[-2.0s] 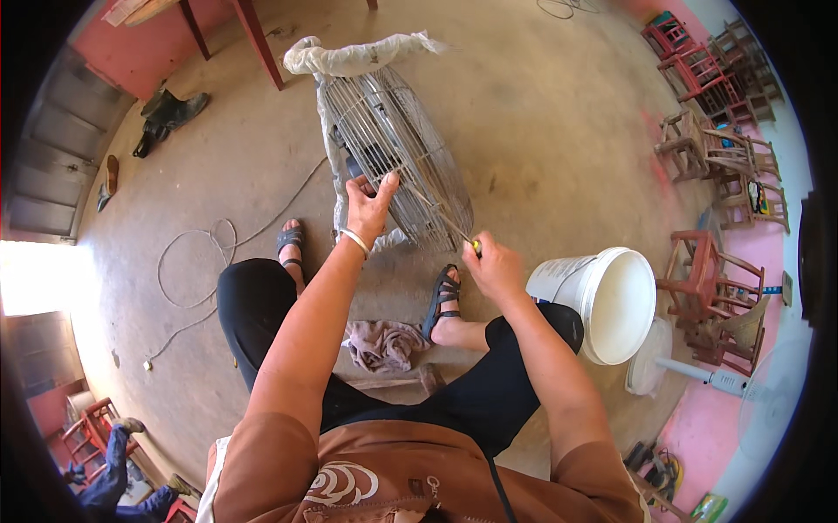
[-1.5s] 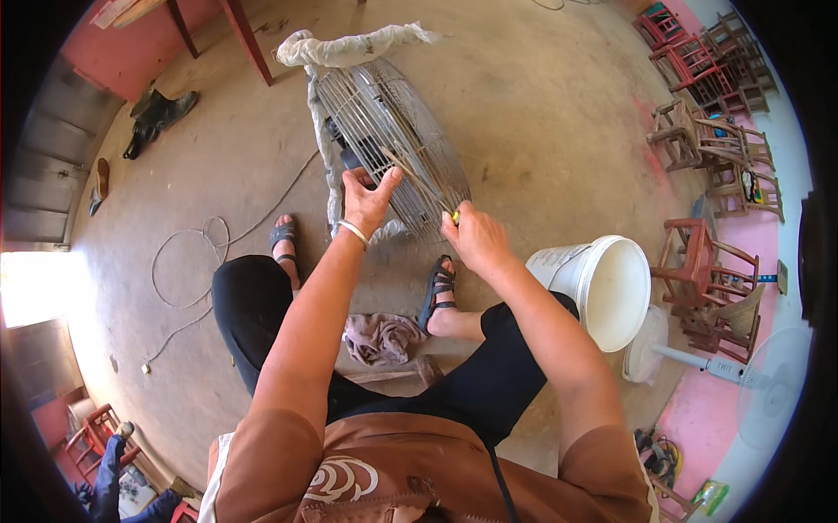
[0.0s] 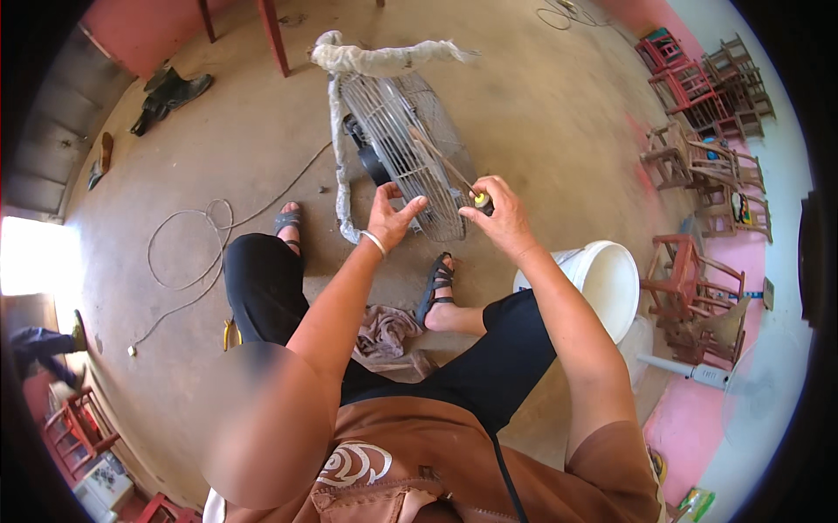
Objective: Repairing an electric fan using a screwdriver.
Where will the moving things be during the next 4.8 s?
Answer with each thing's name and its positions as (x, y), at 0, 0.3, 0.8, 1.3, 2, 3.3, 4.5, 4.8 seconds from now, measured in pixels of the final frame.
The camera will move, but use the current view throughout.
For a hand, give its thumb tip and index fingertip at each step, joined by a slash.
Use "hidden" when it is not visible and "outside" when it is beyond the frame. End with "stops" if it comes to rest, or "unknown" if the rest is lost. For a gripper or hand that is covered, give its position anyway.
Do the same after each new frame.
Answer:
metal floor fan with wrapped stand: (406, 150) (399, 148) (410, 146) (407, 153) (415, 150) (396, 141) (391, 113) (392, 116)
screwdriver with black and yellow handle: (462, 180) (437, 177) (440, 168) (465, 185) (450, 163) (450, 262) (415, 213) (408, 202)
small black knob: hidden hidden hidden hidden hidden (344, 172) (329, 118) (333, 129)
left hand: (426, 200)/(400, 186) (429, 199)/(399, 184) (436, 205)/(408, 187) (432, 214)/(402, 197) (401, 162)/(385, 175) (366, 114)/(355, 135) (385, 77)/(334, 92) (393, 90)/(325, 93)
right hand: (468, 208)/(480, 190) (461, 196)/(460, 177) (465, 190)/(464, 179) (470, 215)/(480, 185) (439, 189)/(467, 156) (449, 275)/(453, 280) (417, 213)/(423, 221) (399, 203)/(410, 208)

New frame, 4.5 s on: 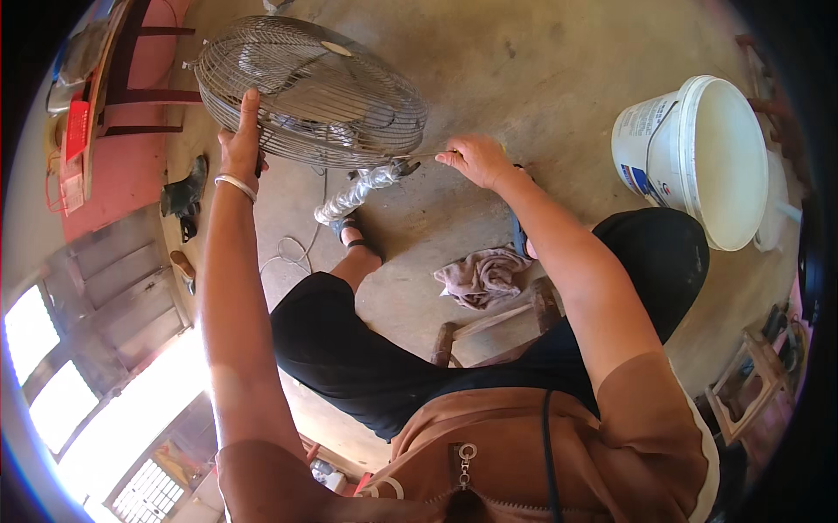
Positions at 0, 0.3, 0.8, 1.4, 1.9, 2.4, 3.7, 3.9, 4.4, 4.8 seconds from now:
metal floor fan with wrapped stand: (312, 95) (313, 98) (317, 94) (314, 92) (308, 90) (307, 89) (295, 100) (298, 97) (300, 94) (303, 91)
screwdriver with black and yellow handle: (437, 154) (417, 152) (434, 151) (440, 173) (452, 159) (422, 144) (439, 187) (449, 205) (461, 182) (455, 178)
left hand: (256, 88)/(250, 130) (270, 94)/(246, 136) (282, 91)/(248, 132) (286, 90)/(247, 133) (264, 83)/(242, 128) (264, 87)/(239, 133) (273, 82)/(242, 123) (273, 75)/(245, 118) (268, 75)/(246, 121) (267, 78)/(248, 122)
right hand: (437, 156)/(455, 154) (405, 164)/(426, 155) (426, 162)/(450, 150) (430, 180)/(452, 176) (446, 163)/(467, 162) (417, 153)/(434, 147) (441, 197)/(448, 182) (451, 221)/(462, 211) (474, 205)/(482, 193) (465, 197)/(470, 185)

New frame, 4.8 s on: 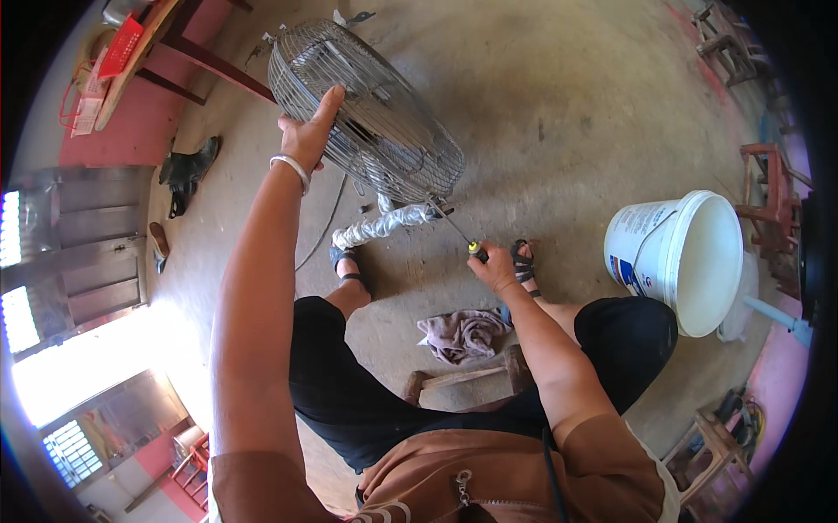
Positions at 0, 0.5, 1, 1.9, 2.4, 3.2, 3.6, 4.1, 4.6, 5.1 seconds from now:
screwdriver with black and yellow handle: (465, 238) (467, 229) (450, 240) (462, 236) (459, 235) (491, 208) (456, 189) (503, 180) (479, 225) (462, 204)
left hand: (345, 89)/(297, 123) (341, 91)/(294, 124) (340, 92)/(291, 125) (335, 87)/(291, 124) (338, 84)/(295, 121) (341, 69)/(290, 107) (348, 75)/(297, 113) (346, 73)/(297, 113) (343, 74)/(292, 111) (340, 76)/(289, 115)
right hand: (470, 257)/(476, 247) (470, 240)/(478, 232) (448, 257)/(454, 252) (464, 250)/(474, 241) (459, 249)/(468, 246) (509, 216)/(519, 208) (485, 187)/(493, 179) (487, 194)/(496, 190) (484, 242)/(494, 238) (460, 208)/(469, 205)

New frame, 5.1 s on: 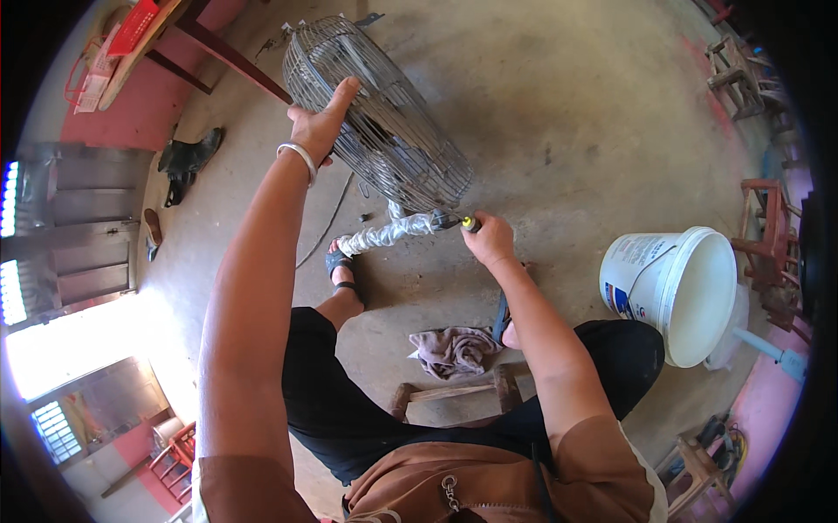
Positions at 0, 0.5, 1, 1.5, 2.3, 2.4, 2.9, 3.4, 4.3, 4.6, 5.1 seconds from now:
metal floor fan with wrapped stand: (377, 118) (381, 117) (381, 113) (383, 114) (382, 118) (383, 117) (381, 121) (374, 113) (422, 184) (414, 196) (401, 201)
screwdriver with black and yellow handle: (465, 222) (463, 224) (469, 220) (458, 215) (480, 222) (476, 212) (532, 163) (442, 95) (521, 260) (489, 203) (376, 155)
left hand: (360, 82)/(301, 116) (357, 77)/(299, 116) (354, 78)/(297, 115) (356, 78)/(298, 115) (370, 83)/(309, 113) (373, 83)/(311, 112) (379, 89)/(310, 113) (371, 120)/(359, 139) (460, 298)/(418, 256) (458, 303)/(419, 260) (467, 290)/(429, 250)
right hand: (463, 226)/(472, 224) (465, 229)/(475, 229) (472, 224)/(480, 220) (461, 217)/(467, 214) (486, 233)/(498, 231) (486, 220)/(501, 218) (513, 194)/(520, 199) (420, 114)/(445, 88) (503, 274)/(521, 238) (447, 236)/(475, 197) (365, 189)/(395, 161)

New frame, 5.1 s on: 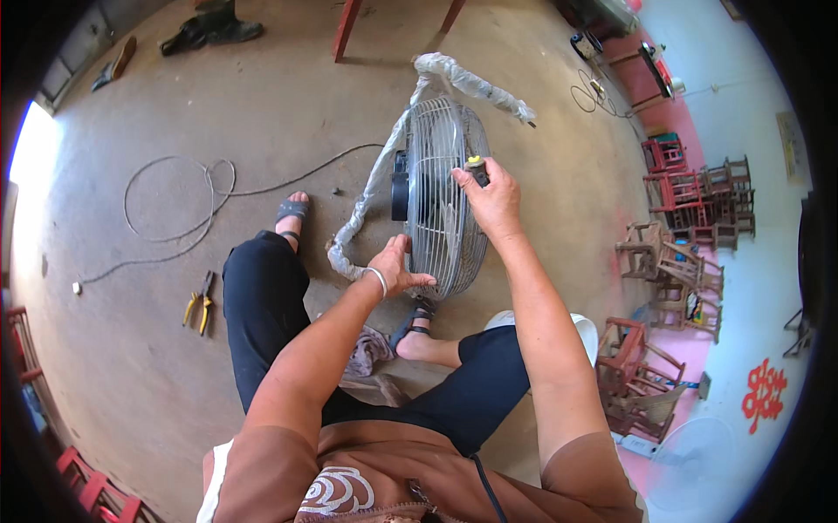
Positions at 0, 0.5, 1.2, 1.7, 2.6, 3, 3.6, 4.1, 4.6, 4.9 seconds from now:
metal floor fan with wrapped stand: (440, 196) (440, 195) (452, 208) (456, 232) (450, 240) (443, 243) (423, 257) (398, 211) (422, 183) (446, 171)
screwdriver with black and yellow handle: (474, 161) (502, 205) (512, 237) (522, 256) (501, 194) (487, 172) (461, 177) (468, 303) (452, 276) (455, 247)
left hand: (431, 284)/(407, 244) (444, 242)/(402, 213) (450, 262)/(412, 232) (448, 306)/(418, 267) (426, 188)/(419, 198) (413, 182)/(404, 187) (390, 189)/(390, 193) (343, 128)/(352, 125) (363, 270)/(354, 242) (424, 219)/(391, 212)
right hand: (454, 173)/(475, 172) (478, 214)/(494, 216) (484, 254)/(501, 249) (496, 268)/(514, 259) (480, 216)/(510, 198) (475, 206)/(493, 189) (465, 220)/(483, 203) (447, 291)/(446, 295) (440, 271)/(434, 269) (449, 252)/(444, 243)

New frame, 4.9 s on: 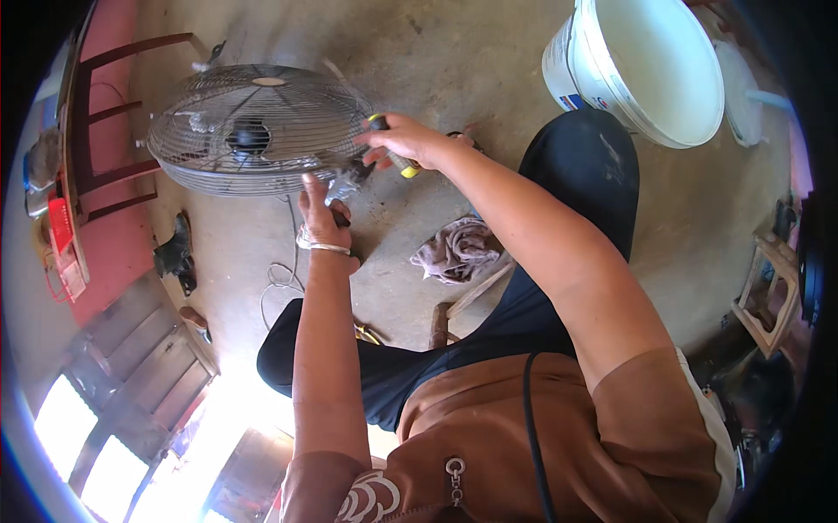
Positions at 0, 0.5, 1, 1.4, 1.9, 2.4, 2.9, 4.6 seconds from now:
metal floor fan with wrapped stand: (262, 131) (251, 154) (278, 175) (281, 181) (278, 182) (281, 184) (289, 190) (308, 207)
screwdriver with black and yellow handle: (373, 119) (385, 110) (343, 134) (353, 128) (346, 137) (325, 145) (335, 138) (277, 102)
small black knob: (340, 218) (330, 206) (370, 221) (356, 242) (342, 249) (350, 274) (355, 287) hidden
left hand: (307, 174)/(312, 181) (276, 181)/(292, 177) (340, 215)/(345, 191) (335, 226)/(346, 209) (324, 227)/(341, 219) (325, 243)/(338, 235) (345, 263)/(350, 253) (390, 284)/(390, 279)
right hand: (369, 137)/(367, 128) (380, 136)/(377, 121) (347, 166)/(336, 149) (355, 160)/(344, 144) (355, 165)/(344, 148) (337, 170)/(332, 154) (343, 153)/(346, 141) (270, 121)/(285, 101)

